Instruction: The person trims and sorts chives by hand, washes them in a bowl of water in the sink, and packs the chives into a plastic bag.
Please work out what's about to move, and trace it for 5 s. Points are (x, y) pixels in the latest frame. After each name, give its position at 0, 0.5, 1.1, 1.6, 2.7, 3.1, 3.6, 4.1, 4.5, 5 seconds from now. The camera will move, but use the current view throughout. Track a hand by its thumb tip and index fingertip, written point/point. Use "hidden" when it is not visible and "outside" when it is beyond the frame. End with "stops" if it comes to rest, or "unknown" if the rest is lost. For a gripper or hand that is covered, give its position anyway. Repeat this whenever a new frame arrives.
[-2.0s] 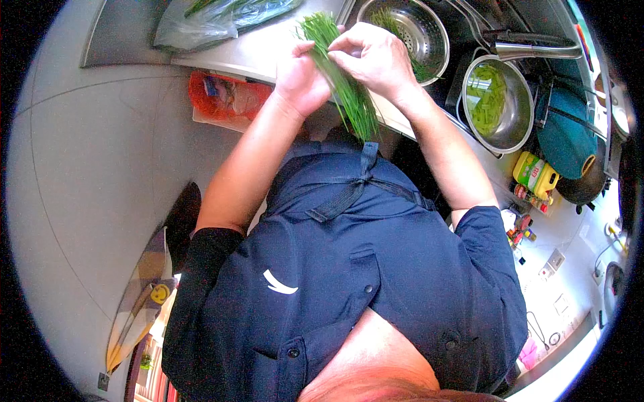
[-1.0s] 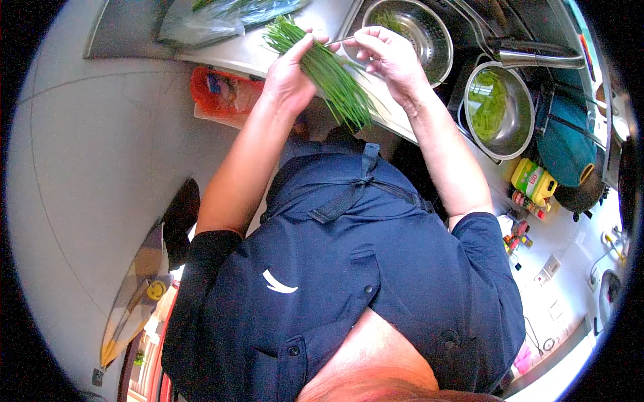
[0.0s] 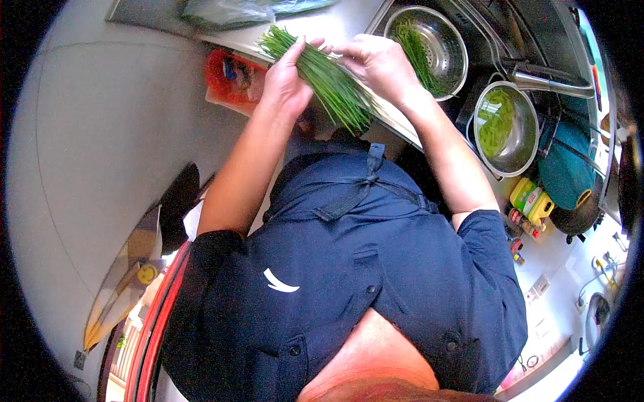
bunch of green chives: (320, 76) (305, 78) (191, 135) (181, 133) (190, 107) (183, 117) (169, 142) (174, 154) stops
left hand: (299, 38)/(320, 40) (285, 43)/(305, 46) (171, 121)/(178, 109) (172, 134)/(189, 125) (172, 84)/(182, 79) (165, 96)/(172, 95) (150, 127)/(156, 126) (157, 141)/(161, 139) stops
right hand: (342, 59)/(332, 46) (334, 58)/(333, 53) (265, 69)/(263, 65) (223, 70)/(223, 69) (253, 82)/(254, 87) (238, 88)/(240, 88) (239, 94)/(244, 87) (248, 96)/(252, 91) (242, 87)/(243, 81) (251, 112)/(250, 96)

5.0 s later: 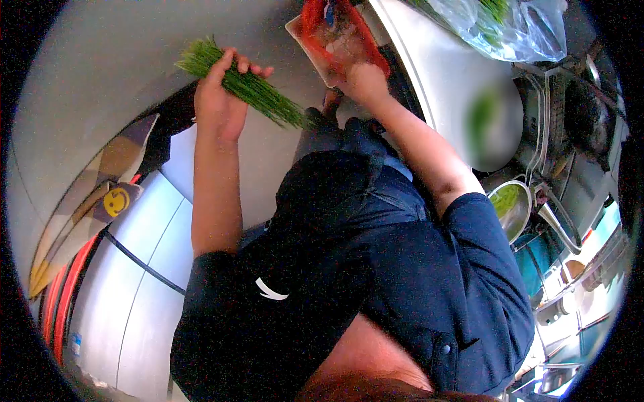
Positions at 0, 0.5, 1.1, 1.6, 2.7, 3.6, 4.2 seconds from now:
bunch of green chives: (243, 84) (241, 87) (237, 89) (239, 94) (397, 128) (490, 206) (462, 149)
thin chive strand: hidden hidden hidden hidden (481, 172) (535, 216) hidden
right hand: (333, 76)/(341, 59) (332, 82)/(351, 79) (342, 64)/(351, 61) (343, 50)/(347, 51) (497, 163)/(492, 156) (528, 219)/(531, 208) (504, 210)/(508, 200)

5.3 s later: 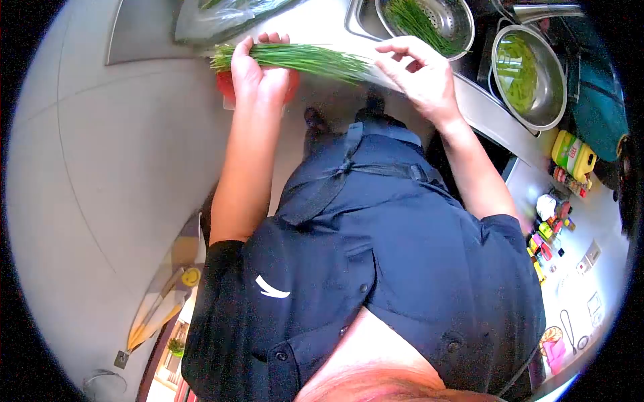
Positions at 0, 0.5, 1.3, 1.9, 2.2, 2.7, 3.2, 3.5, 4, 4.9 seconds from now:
bunch of green chives: (290, 58) (290, 62) (310, 72) (287, 60) (297, 61) (298, 64) (292, 71) (282, 70) stops
left hand: (250, 39)/(257, 40) (256, 49)/(263, 46) (266, 48)/(279, 51) (271, 42)/(282, 43) (259, 46)/(278, 35) (261, 46)/(285, 27) (240, 55)/(246, 51) (231, 61)/(239, 56) stops
right hand: (381, 61)/(382, 48) (354, 70)/(349, 58) (374, 54)/(367, 44) (316, 78)/(316, 46) (309, 72)/(311, 75) (311, 76)/(316, 82) (359, 40)/(336, 66) (373, 44)/(351, 65) (340, 96)/(334, 96) (311, 91)/(308, 90)

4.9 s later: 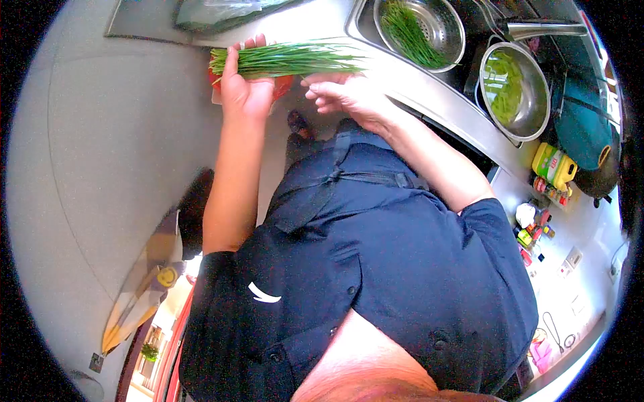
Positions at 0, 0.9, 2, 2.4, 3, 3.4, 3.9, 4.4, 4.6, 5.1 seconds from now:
bunch of green chives: (282, 59) (284, 57) (253, 61) (251, 62) (239, 109) (215, 159) (213, 151) (270, 72) (340, 34) (412, 38)
left hand: (230, 50)/(238, 44) (232, 43)/(242, 38) (199, 57)/(206, 53) (198, 57)/(205, 52) (177, 100)/(184, 95) (159, 162)/(162, 158) (157, 147)/(162, 141) (222, 38)/(235, 33) outside outside
right hand: (313, 85)/(308, 84) (310, 85)/(304, 85) (340, 71)/(329, 70) (327, 83)/(319, 83) (301, 106)/(297, 110) (244, 86)/(247, 82) (241, 80)/(237, 71) (301, 51)/(299, 52) (383, 57)/(376, 46) (470, 40)/(453, 44)

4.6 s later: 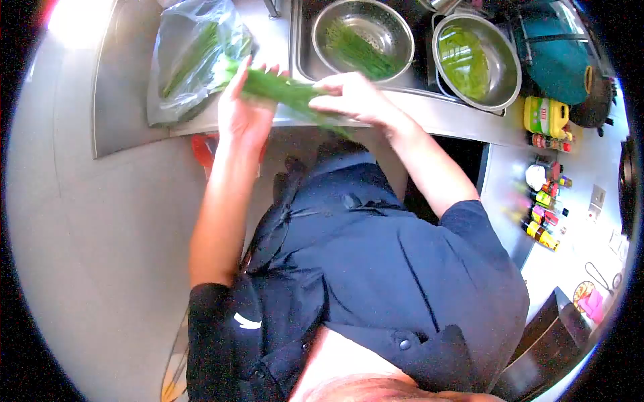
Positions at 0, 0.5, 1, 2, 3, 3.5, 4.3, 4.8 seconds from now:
bunch of green chives: (282, 90) (354, 58) (354, 59) (342, 53) (347, 47) (357, 47) stops
left hand: (243, 68)/(251, 58) (328, 18)/(339, 17) (327, 19)/(338, 18) (310, 21)/(319, 19) (316, 16)/(325, 17) (356, 39)/(356, 42) (242, 149)/(251, 145) (220, 155)/(220, 153)
right hand: (314, 107)/(308, 96) (396, 43)/(382, 55) (404, 38)/(386, 49) (395, 51)/(396, 47) (428, 42)/(429, 43) (417, 62)/(418, 61) (252, 145)/(244, 140) (296, 112)/(293, 104)

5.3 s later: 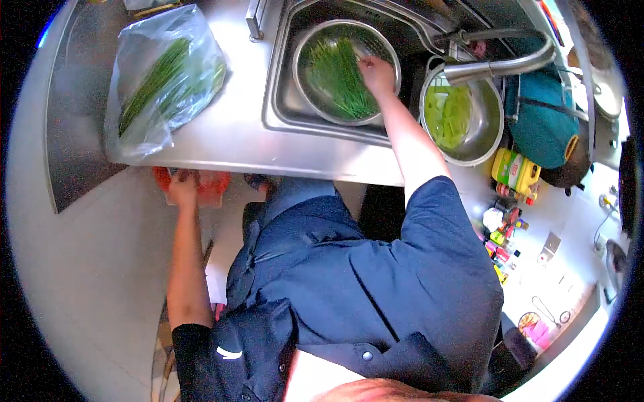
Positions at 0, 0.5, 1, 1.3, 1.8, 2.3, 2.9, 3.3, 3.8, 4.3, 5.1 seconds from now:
single chive stalk: hidden hidden hidden hidden hidden hidden (350, 64) (324, 97) (304, 141) (304, 145) hidden
left hand: (189, 174)/(185, 169) (195, 173)/(193, 177) (196, 172)/(191, 168) (193, 175)/(190, 174) (189, 171)/(186, 172) (182, 174)/(180, 177) (225, 150)/(222, 145) (318, 109)/(314, 94) (306, 112)/(319, 119) (314, 117)/(322, 125) (268, 117)/(272, 110)
right hand: (360, 63)/(362, 60) (347, 46)/(343, 39) (344, 44)/(342, 37) (347, 41)/(347, 37) (364, 40)/(363, 40) (366, 50)/(367, 50) (388, 56)/(384, 51) (345, 90)/(340, 83) (328, 86)/(323, 83) (354, 67)/(346, 64) (358, 76)/(359, 73)

